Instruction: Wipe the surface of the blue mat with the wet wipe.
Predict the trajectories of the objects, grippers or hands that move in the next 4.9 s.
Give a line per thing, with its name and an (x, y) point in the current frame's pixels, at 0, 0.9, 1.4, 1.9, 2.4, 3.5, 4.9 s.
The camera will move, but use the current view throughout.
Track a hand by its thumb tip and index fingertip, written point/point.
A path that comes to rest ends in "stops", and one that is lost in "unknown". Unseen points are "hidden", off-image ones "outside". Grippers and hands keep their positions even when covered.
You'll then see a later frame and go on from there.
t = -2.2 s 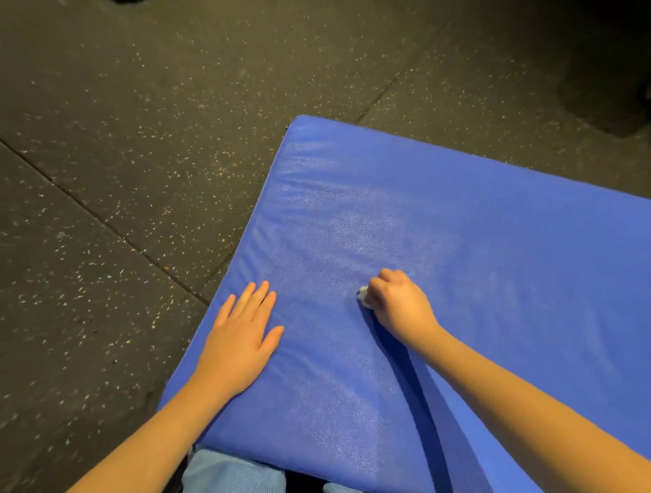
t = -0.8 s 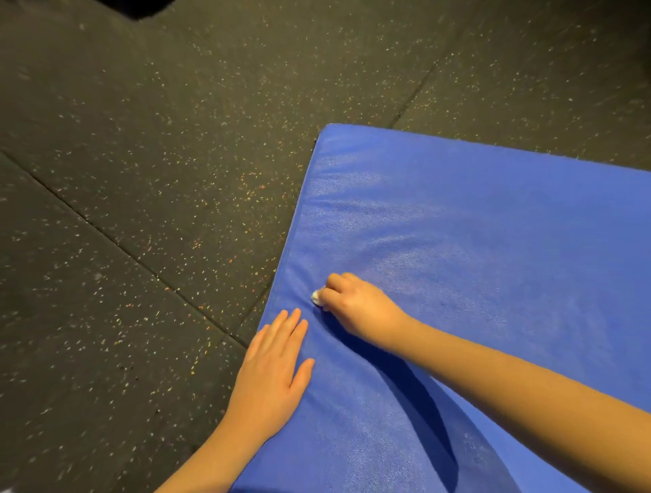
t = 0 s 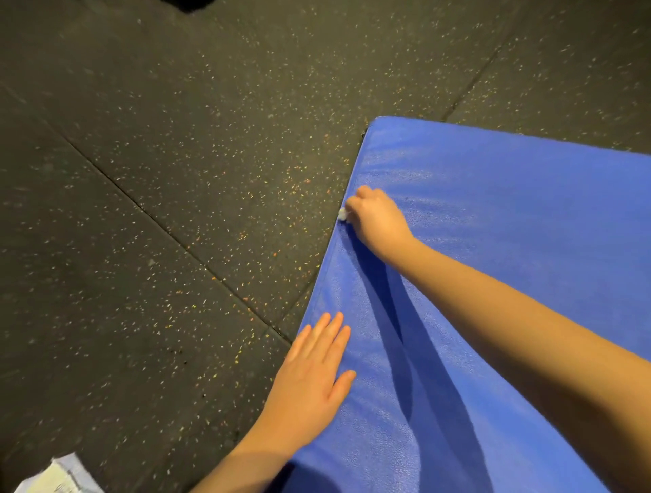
crumpled white wet wipe: (343, 215) (351, 287) (415, 298) (450, 359) (471, 401) outside (333, 436)
left hand: (349, 369)/(345, 328) (352, 385)/(339, 346) (354, 385)/(336, 347) (361, 408)/(338, 335) (361, 425)/(337, 352) (355, 410)/(336, 361) (282, 463)/(285, 397)
right hand: (353, 210)/(355, 216) (361, 289)/(365, 289) (431, 297)/(421, 295) (460, 366)/(456, 358) (475, 411)/(475, 413) outside (338, 440)/(340, 443)

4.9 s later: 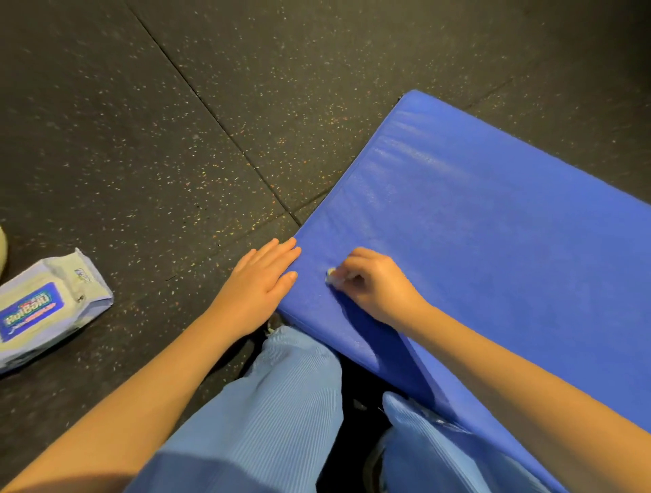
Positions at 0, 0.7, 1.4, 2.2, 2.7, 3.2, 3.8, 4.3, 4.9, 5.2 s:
blue gym mat: (519, 269) (519, 269) (519, 269) (519, 269) (564, 303) outside outside outside outside outside
crumpled white wet wipe: (332, 274) (320, 229) (275, 289) (325, 313) (414, 300) (596, 280) hidden hidden hidden hidden
left hand: (294, 271)/(299, 243) (278, 284)/(282, 253) (261, 294)/(265, 265) (289, 323)/(290, 260) (336, 257)/(324, 234) (523, 123)/(450, 109) unknown
right hand: (335, 278)/(335, 281) (327, 230)/(326, 230) (282, 293)/(283, 300) (328, 313)/(330, 322) (414, 300)/(417, 308) (528, 352)/(578, 285) outside unknown

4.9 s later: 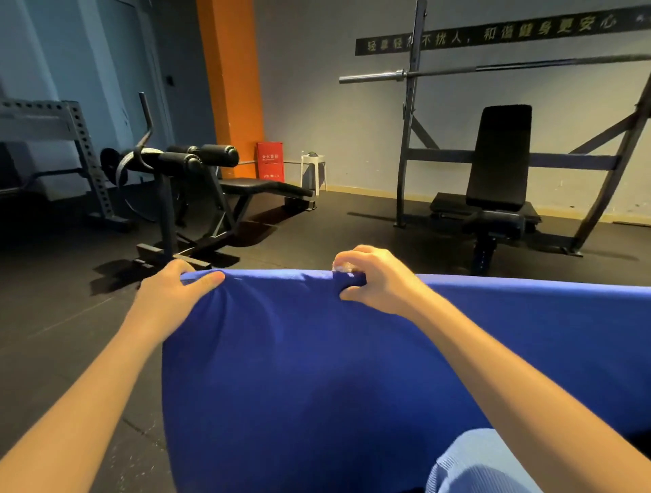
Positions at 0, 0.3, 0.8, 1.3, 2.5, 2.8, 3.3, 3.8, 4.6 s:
blue gym mat: (407, 371) (434, 312) (412, 312) (393, 311) (396, 358) (398, 361) (397, 373) (416, 425) (415, 450)
crumpled white wet wipe: (344, 268) (331, 241) (322, 266) (326, 312) (374, 420) (385, 418) (380, 437) (369, 490) outside
left hand: (219, 270)/(202, 280) (218, 272)/(192, 259) (248, 275)/(234, 255) (306, 337)/(295, 319) (317, 468)/(329, 433) (317, 445)/(330, 421) outside/(299, 461) outside/(286, 482) outside
right hand: (340, 289)/(334, 265) (331, 257)/(329, 252) (331, 274)/(325, 278) (332, 320)/(327, 320) (361, 441)/(370, 432) (393, 454)/(382, 426) (382, 475)/(381, 456) outside outside

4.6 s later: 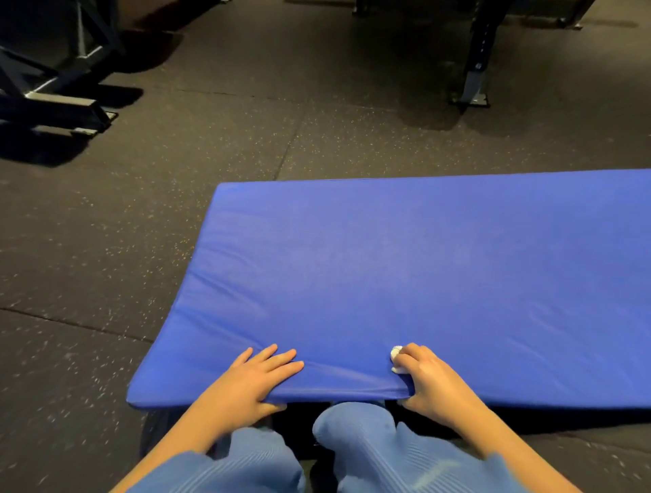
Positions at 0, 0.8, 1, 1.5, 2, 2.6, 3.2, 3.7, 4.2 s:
blue gym mat: (458, 280) (373, 283) stops
crumpled white wet wipe: (397, 357) (333, 346) (301, 358) (282, 362) (232, 379) (208, 368) (186, 357) (204, 384) (240, 353)
left hand: (287, 409)/(309, 359) (188, 353)/(170, 338) (186, 355)/(166, 337) (191, 368)/(171, 349) (168, 376)/(161, 354) (136, 370)/(161, 360) (142, 365)/(167, 360) (164, 366)/(163, 348) (187, 355)/(175, 333)
right hand: (399, 396)/(390, 367) (326, 356)/(335, 365) (302, 353)/(303, 353) (280, 358)/(282, 358) (227, 376)/(233, 371) (149, 411)/(146, 417) (183, 352)/(197, 353) (201, 384)/(219, 391) (238, 352)/(245, 358)

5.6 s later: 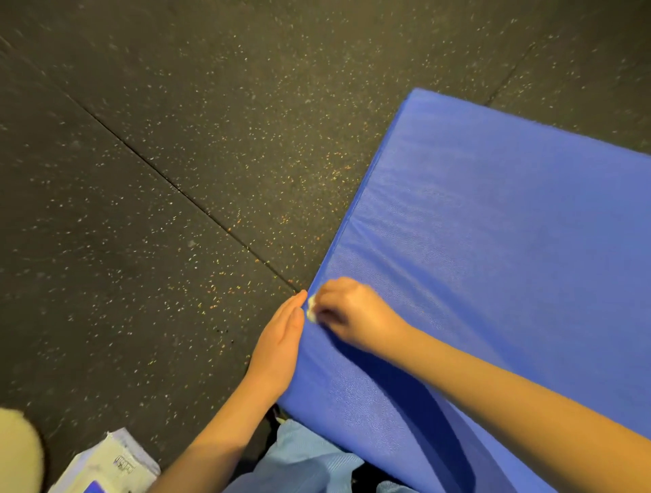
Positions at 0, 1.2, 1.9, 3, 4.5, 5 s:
blue gym mat: (529, 274) (529, 274) (529, 274) (529, 274) (551, 260) (554, 244)
crumpled white wet wipe: (311, 308) (364, 253) (342, 239) (381, 224) (412, 164) (443, 108)
left hand: (297, 309)/(305, 291) (346, 296)/(334, 256) (344, 294)/(333, 255) (360, 280)/(353, 251) (388, 163)/(381, 165) (387, 172)/(388, 164)
right hand: (319, 315)/(320, 319) (367, 254)/(375, 262) (348, 249)/(352, 251) (383, 226)/(387, 234) (414, 163)/(421, 177) (448, 111)/(446, 121)

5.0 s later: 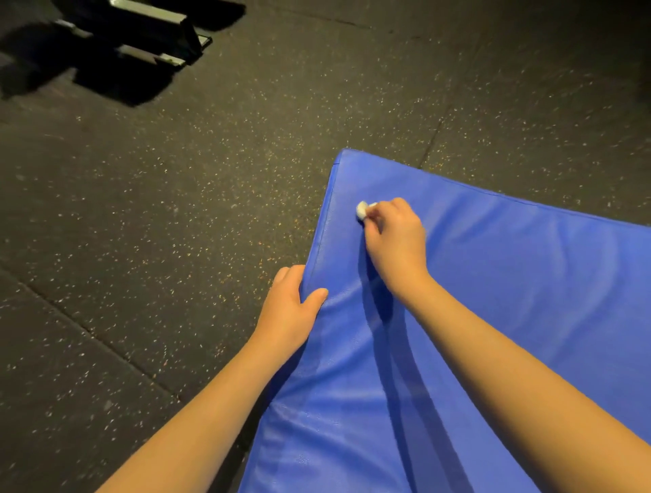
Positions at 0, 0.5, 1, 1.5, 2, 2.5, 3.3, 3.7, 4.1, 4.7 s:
blue gym mat: (514, 325) (483, 379) (472, 380) (468, 372) (470, 372) (474, 379) (552, 328) (549, 332) (549, 355) (549, 355)
crumpled white wet wipe: (363, 210) (334, 189) (377, 144) (341, 162) (376, 152) (392, 179) (426, 207) (374, 252) (362, 288) (358, 311)
left hand: (319, 287)/(318, 278) (321, 295)/(308, 297) (330, 293)/(308, 233) (327, 297)/(311, 236) (330, 297)/(313, 237) (328, 298)/(311, 240) (324, 294)/(310, 240) (320, 292)/(309, 245) (330, 353)/(305, 319) (330, 359)/(308, 341)
right hand: (369, 214)/(369, 222) (337, 193)/(340, 202) (383, 143)/(380, 148) (347, 169)/(347, 174) (381, 159)/(374, 159) (400, 185)/(397, 193) (435, 212)/(430, 219) (382, 264)/(383, 271) (365, 288)/(376, 300) (369, 315)/(370, 325)

